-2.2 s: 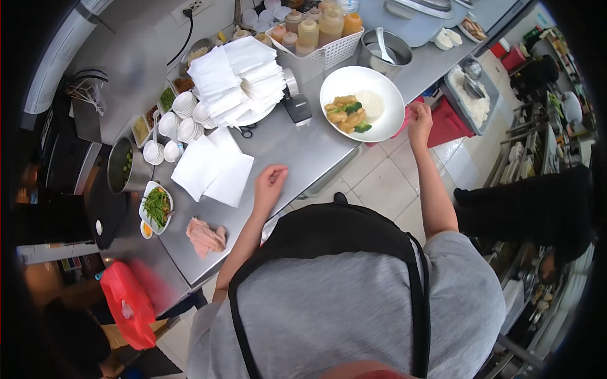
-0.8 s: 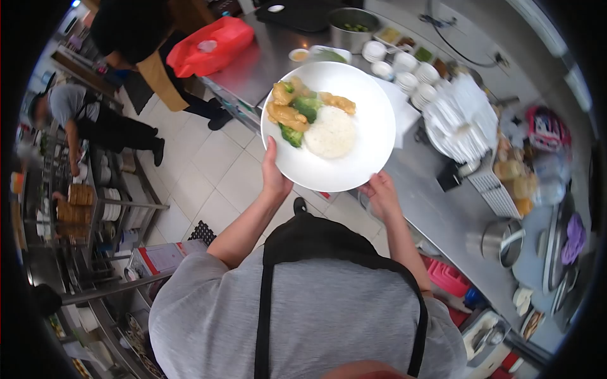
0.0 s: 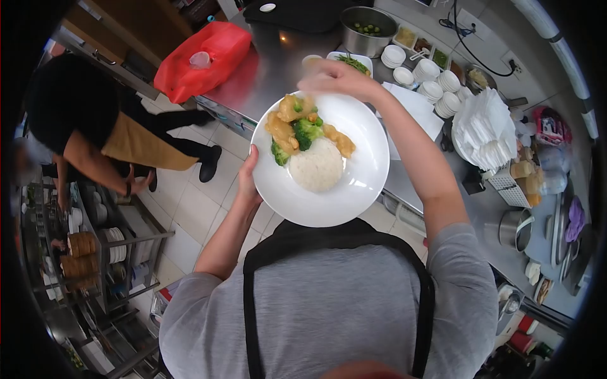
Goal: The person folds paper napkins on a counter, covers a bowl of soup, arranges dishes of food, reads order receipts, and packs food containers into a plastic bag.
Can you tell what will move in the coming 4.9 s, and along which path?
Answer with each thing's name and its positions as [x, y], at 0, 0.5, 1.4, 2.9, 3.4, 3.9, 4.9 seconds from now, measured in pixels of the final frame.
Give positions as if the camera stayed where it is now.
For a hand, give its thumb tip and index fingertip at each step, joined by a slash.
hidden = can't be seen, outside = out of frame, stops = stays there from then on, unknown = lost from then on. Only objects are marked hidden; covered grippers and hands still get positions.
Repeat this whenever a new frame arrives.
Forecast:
white plate of rice, chicken and broccoli: [320, 158] [321, 158] [308, 135] [312, 121] [339, 134] [385, 154] [341, 180]
pink cloth: [318, 78] [332, 95] [337, 86] [437, 200] [380, 193] [359, 218] [478, 221]
left hand: [253, 142]/[276, 138] [256, 138]/[278, 137] [254, 130]/[268, 124] [262, 118]/[273, 110] [285, 118]/[303, 114] [334, 129]/[353, 126] [290, 175]/[303, 163]
right hand: [315, 79]/[312, 74] [334, 101]/[327, 95] [337, 93]/[327, 89] [441, 178]/[444, 174] [395, 197]/[392, 184] [406, 197]/[398, 178] [482, 218]/[491, 220]

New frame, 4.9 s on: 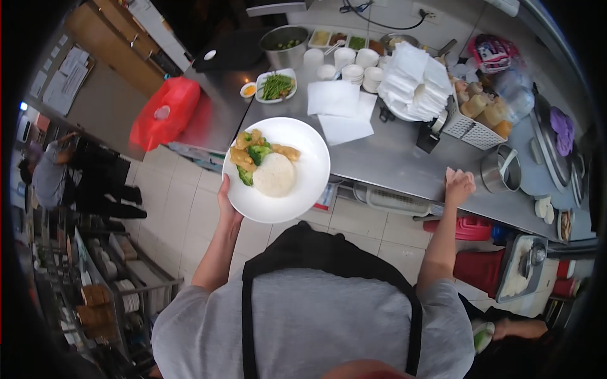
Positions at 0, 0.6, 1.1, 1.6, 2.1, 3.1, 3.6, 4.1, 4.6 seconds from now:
white plate of rice, chicken and broccoli: [277, 170] [259, 158] [225, 130] [227, 67] [239, 50] [231, 46] [231, 41] stops
pink cloth: [455, 177] [356, 182] [413, 172] stops
square white dish of green beans: [276, 86] [276, 86] [276, 86] [274, 84] [273, 85] [248, 50] stops
left hand: [227, 172]/[241, 164] [221, 171]/[230, 163] [190, 145]/[199, 139] [198, 74]/[206, 71] [217, 55]/[224, 53] [210, 52]/[215, 59] [207, 5]/[209, 1] outside outside
right hand: [454, 170]/[464, 168] [364, 176]/[361, 170] [321, 130]/[321, 124] [292, 94]/[294, 94] [294, 95]/[293, 96] [254, 56]/[255, 59] [271, 102]/[273, 98] [383, 163]/[383, 167] [432, 213]/[444, 207]

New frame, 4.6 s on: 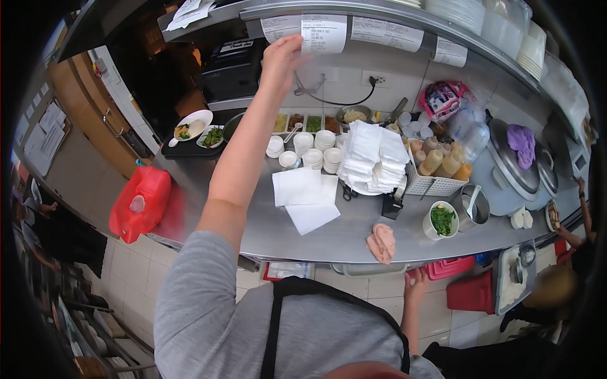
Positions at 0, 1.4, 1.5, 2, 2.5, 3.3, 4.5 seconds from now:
pink cloth: [381, 244] [377, 225] [377, 226] [372, 227] [385, 233] stops
round white bowl of leafy greens: [441, 221] [441, 221] [441, 221] [441, 221] [441, 219] [430, 210] [351, 234]
left hand: [299, 37]/[303, 34] [303, 32]/[308, 31] [297, 33]/[304, 34] [334, 123]/[339, 117] [423, 207]/[422, 203] [422, 203]/[425, 204] [333, 236]/[336, 231]
right hand: [406, 274]/[417, 265] [379, 227]/[380, 223] [379, 225]/[382, 218] [375, 222]/[376, 219] [446, 233]/[451, 223] [418, 247]/[418, 247] [444, 205]/[449, 198]

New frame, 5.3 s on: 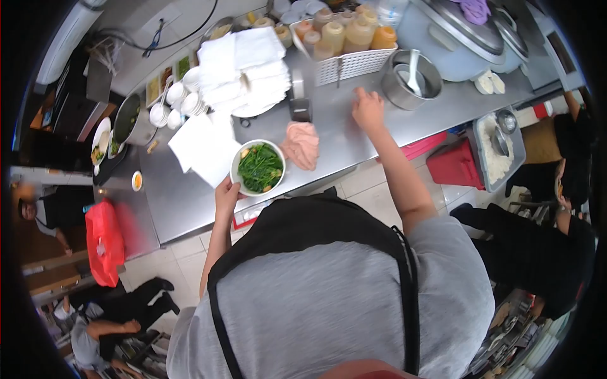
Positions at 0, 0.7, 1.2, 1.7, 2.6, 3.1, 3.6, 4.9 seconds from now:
pink cloth: [302, 145] [421, 138] [340, 110] stops
round white bowl of leafy greens: [259, 168] [267, 156] [252, 169] stops
left hand: [238, 180]/[242, 173] [244, 167]/[251, 160] [201, 123]/[188, 111] unknown
right hand: [359, 100]/[361, 89] [425, 139]/[423, 134] outside unknown

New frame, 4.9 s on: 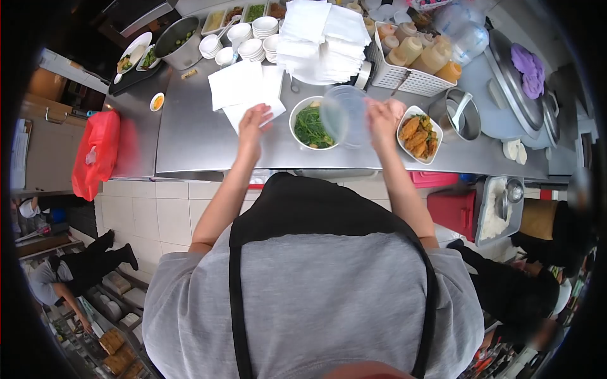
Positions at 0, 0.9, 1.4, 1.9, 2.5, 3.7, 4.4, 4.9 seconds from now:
round white bowl of leafy greens: [316, 124] [316, 124] [316, 124] [316, 124] [316, 124] [311, 134] [229, 110] [83, 142]
clear round plastic lid: [348, 117] [316, 133] [316, 133] [318, 135] [318, 135] [316, 132] [242, 107] [86, 140]
red plastic bag with containers: [95, 154] [95, 154] [95, 154] [95, 154] [95, 154] [95, 154] [92, 159] [110, 160]
left hand: [258, 104]/[264, 103] [304, 105]/[306, 104] [307, 105]/[306, 106] [345, 103]/[346, 105] [358, 104]/[346, 105] [293, 105]/[296, 103] [99, 140]/[98, 138] [90, 142]/[91, 136]
right hand: [370, 100]/[364, 99] [330, 106]/[328, 106] [325, 105]/[326, 105] [365, 85]/[365, 85] [341, 184]/[340, 182] [339, 140]/[340, 133] [265, 98]/[261, 91] [91, 130]/[91, 126]

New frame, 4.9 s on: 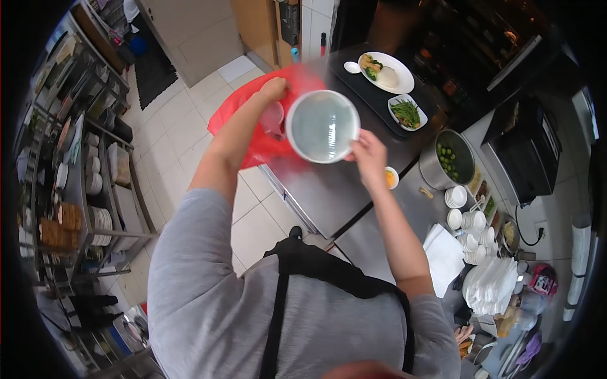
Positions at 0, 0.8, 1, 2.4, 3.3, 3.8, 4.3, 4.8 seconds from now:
round white bowl of leafy greens: [322, 127] [275, 106] [298, 93] hidden hidden hidden hidden hidden
clear round plastic lid: [322, 126] [275, 106] [298, 93] hidden hidden hidden hidden hidden
square white dish of fried chicken: [464, 349] [464, 349] [464, 349] [464, 349] [452, 348] [435, 321] [436, 313] [434, 318]
red plastic bag with containers: [261, 118] [271, 132] [276, 122] [277, 104] stops
left hand: [282, 92]/[289, 88] [289, 81]/[298, 80] [305, 60]/[309, 57] outside unknown
right hand: [351, 139]/[350, 129] [299, 109]/[297, 106] [319, 98]/[319, 94] [458, 324]/[457, 320] [446, 363]/[449, 360] [430, 341]/[431, 338] [462, 335]/[463, 335] [458, 322]/[460, 319]

